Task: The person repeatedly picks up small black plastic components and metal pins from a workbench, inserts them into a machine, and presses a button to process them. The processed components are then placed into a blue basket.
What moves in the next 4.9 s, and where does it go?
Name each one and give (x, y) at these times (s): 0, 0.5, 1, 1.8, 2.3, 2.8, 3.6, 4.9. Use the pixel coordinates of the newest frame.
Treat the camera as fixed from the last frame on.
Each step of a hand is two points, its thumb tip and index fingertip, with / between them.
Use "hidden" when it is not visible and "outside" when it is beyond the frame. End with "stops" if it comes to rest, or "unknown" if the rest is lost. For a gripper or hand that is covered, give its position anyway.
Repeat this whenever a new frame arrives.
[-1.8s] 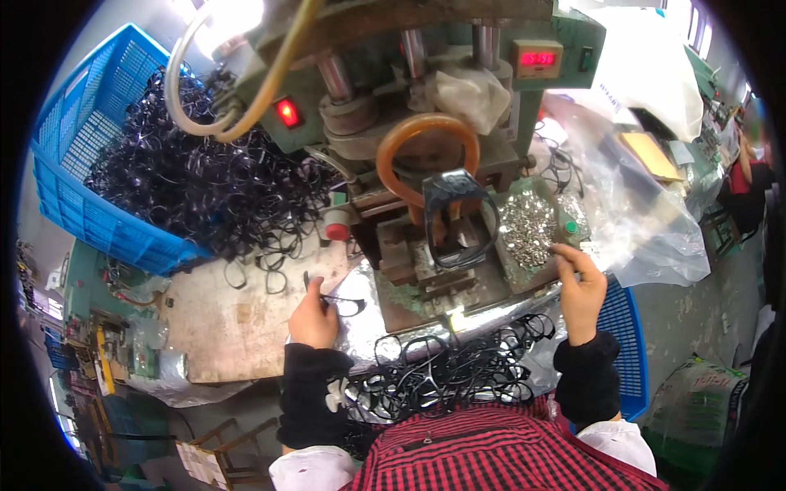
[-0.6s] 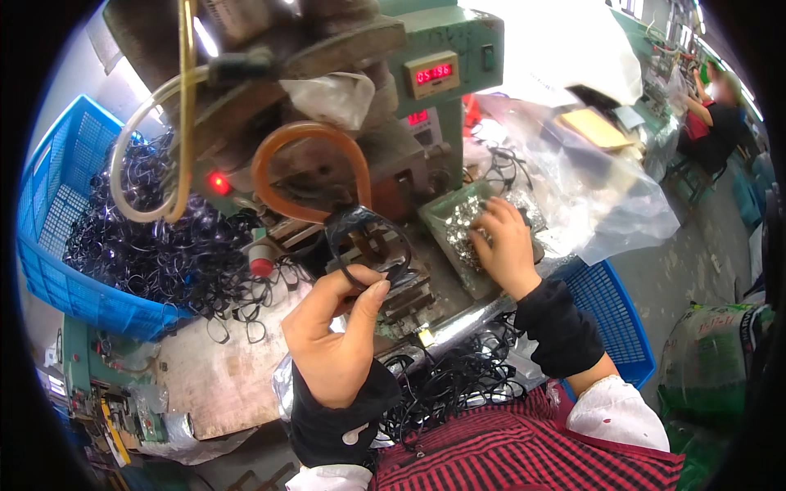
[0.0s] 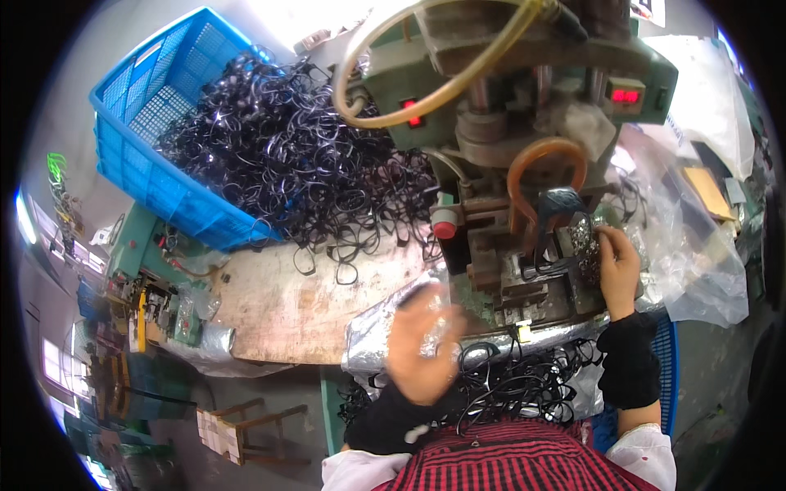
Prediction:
black eyeglass frame: hidden (344, 261) (381, 270) (500, 247) (554, 226) (551, 232) (551, 232) hidden
black eyeglass frame: hidden hidden hidden hidden hidden hidden (389, 259) (522, 223)
left hand: (447, 316)/(443, 300) (345, 288)/(347, 279) (380, 260)/(375, 265) (474, 280)/(460, 272) (536, 279)/(527, 264) (360, 272)/(368, 268) (387, 261)/(385, 259) (523, 275)/(523, 260)
right hand: (602, 239)/(600, 230) (607, 261)/(609, 253) (552, 253)/(552, 237) (592, 257)/(599, 242) (600, 239)/(603, 233) (600, 240)/(602, 234) (548, 246)/(552, 226) (579, 247)/(582, 243)

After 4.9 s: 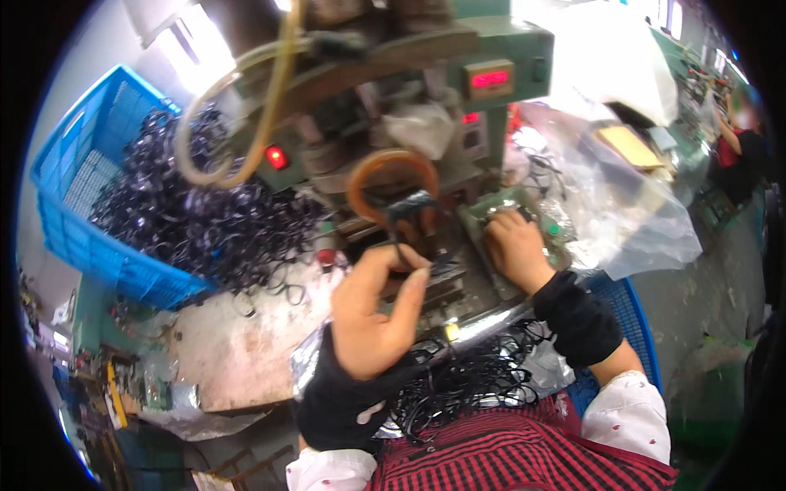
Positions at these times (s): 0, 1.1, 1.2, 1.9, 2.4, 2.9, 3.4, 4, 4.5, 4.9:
black eyeglass frame: hidden (305, 279) (305, 276) (280, 251) (425, 234) (434, 236) (434, 236) (434, 236) hidden hidden
black eyeglass frame: hidden hidden hidden hidden hidden hidden hidden (286, 298) (320, 263) (424, 233)
left hand: (423, 280)/(419, 266) (304, 277)/(304, 275) (304, 273)/(303, 270) (289, 286)/(277, 275) (428, 274)/(421, 264) (334, 309)/(324, 297) (301, 279)/(298, 278) (289, 304)/(285, 303) (331, 295)/(321, 289) (428, 276)/(415, 265)
right hand: (498, 238)/(500, 233) (491, 252)/(487, 238) (470, 244)/(467, 228) (436, 273)/(440, 223) (524, 226)/(528, 223) (534, 243)/(532, 237) (530, 243)/(530, 237) (450, 250)/(453, 222) (446, 279)/(445, 233) (521, 230)/(528, 223)

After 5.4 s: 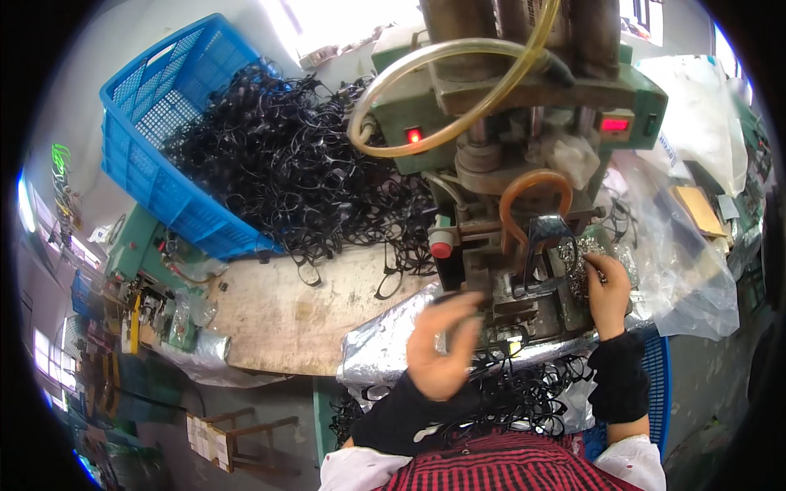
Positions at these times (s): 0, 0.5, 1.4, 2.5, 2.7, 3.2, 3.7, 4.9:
black eyeglass frame: hidden hidden (361, 239) (548, 262) (543, 253) (543, 253) (543, 253) hidden
black eyeglass frame: hidden hidden hidden hidden hidden hidden (356, 252) (543, 251)
left hand: (473, 321)/(468, 306) (329, 224)/(323, 223) (338, 252)/(336, 249) (523, 312)/(518, 292) (353, 285)/(346, 277) (337, 263)/(336, 240) (359, 265)/(358, 267) (523, 288)/(513, 278)
right hand: (592, 267)/(593, 257) (594, 268)/(594, 261) (535, 271)/(546, 239) (597, 256)/(596, 247) (607, 273)/(605, 268) (614, 291)/(614, 282) (531, 267)/(533, 252) (566, 271)/(570, 262)

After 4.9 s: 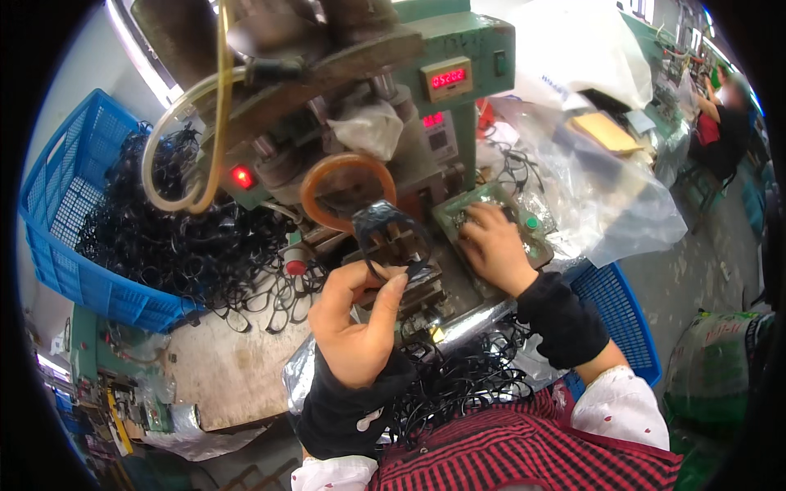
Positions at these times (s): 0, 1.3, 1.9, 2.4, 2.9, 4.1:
black eyeglass frame: (392, 242) (246, 261) (381, 243) (389, 247) (389, 247) hidden
left hand: (400, 281)/(383, 274) (265, 293)/(260, 281) (390, 280)/(380, 269) (402, 312)/(392, 294) (250, 300)/(267, 310) (382, 295)/(363, 290)
right hand: (469, 241)/(470, 231) (435, 246)/(423, 249) (502, 205)/(500, 203) (484, 216)/(482, 207) (509, 236)/(507, 228) (495, 243)/(499, 232)

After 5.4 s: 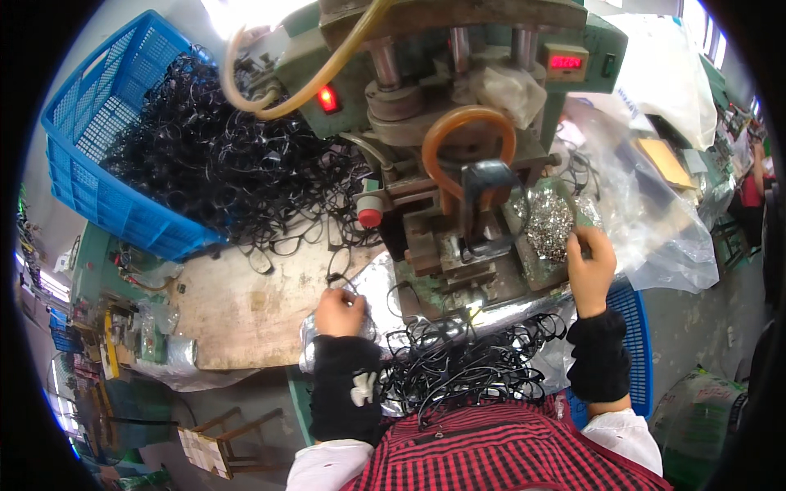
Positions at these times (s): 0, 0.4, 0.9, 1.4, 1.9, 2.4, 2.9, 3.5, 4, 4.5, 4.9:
black eyeglass frame: (349, 298) (336, 277) (309, 177) (461, 212) (472, 210) (496, 211) (496, 211) (452, 222) hidden hidden hidden
black eyeglass frame: hidden hidden hidden hidden hidden hidden hidden (283, 222) (453, 211) (471, 229) (497, 215)
left hand: (357, 300)/(348, 305) (331, 265)/(324, 265) (329, 215)/(312, 199) (469, 257)/(455, 245) (466, 263)/(454, 244) outside (333, 243)/(338, 237) (309, 241)/(300, 231) (474, 253)/(462, 238) (474, 281)/(465, 259) (334, 216)/(328, 214)
right hand: (574, 239)/(576, 233) (518, 226)/(521, 212) (472, 236)/(487, 198) (552, 237)/(560, 229) (562, 221)/(564, 216) (549, 221)/(548, 214) (577, 258)/(575, 249) (476, 234)/(485, 195) (555, 239)/(559, 230) (521, 212)/(522, 213) (555, 218)/(553, 209)

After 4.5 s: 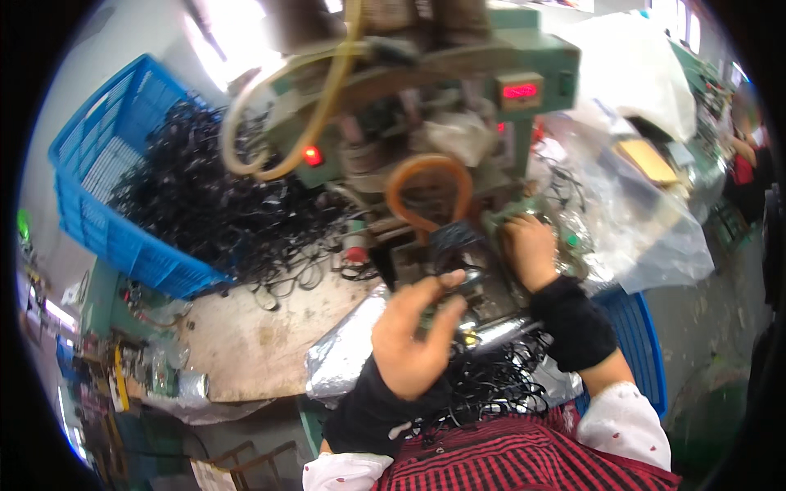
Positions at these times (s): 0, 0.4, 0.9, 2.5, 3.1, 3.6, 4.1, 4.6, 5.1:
black eyeglass frame: (459, 255) (483, 239) (483, 239) hidden hidden hidden hidden hidden hidden
black eyeglass frame: hidden hidden (298, 293) (335, 211) (452, 232) (463, 238) (463, 238) (463, 238) (482, 289)
left hand: (458, 303)/(447, 284) (332, 253)/(327, 250) (286, 295)/(289, 286) (335, 249)/(315, 232) (449, 275)/(435, 262) (406, 332)/(390, 317) (346, 273)/(342, 267) (346, 248)/(343, 251) (315, 261)/(306, 251)
right hand: (508, 234)/(509, 234) (541, 235)/(539, 227) (576, 273)/(572, 265) (457, 259)/(465, 229) (540, 241)/(547, 235) (543, 226)/(542, 220) (535, 247)/(536, 239) (495, 251)/(490, 236) (459, 259)/(461, 225)

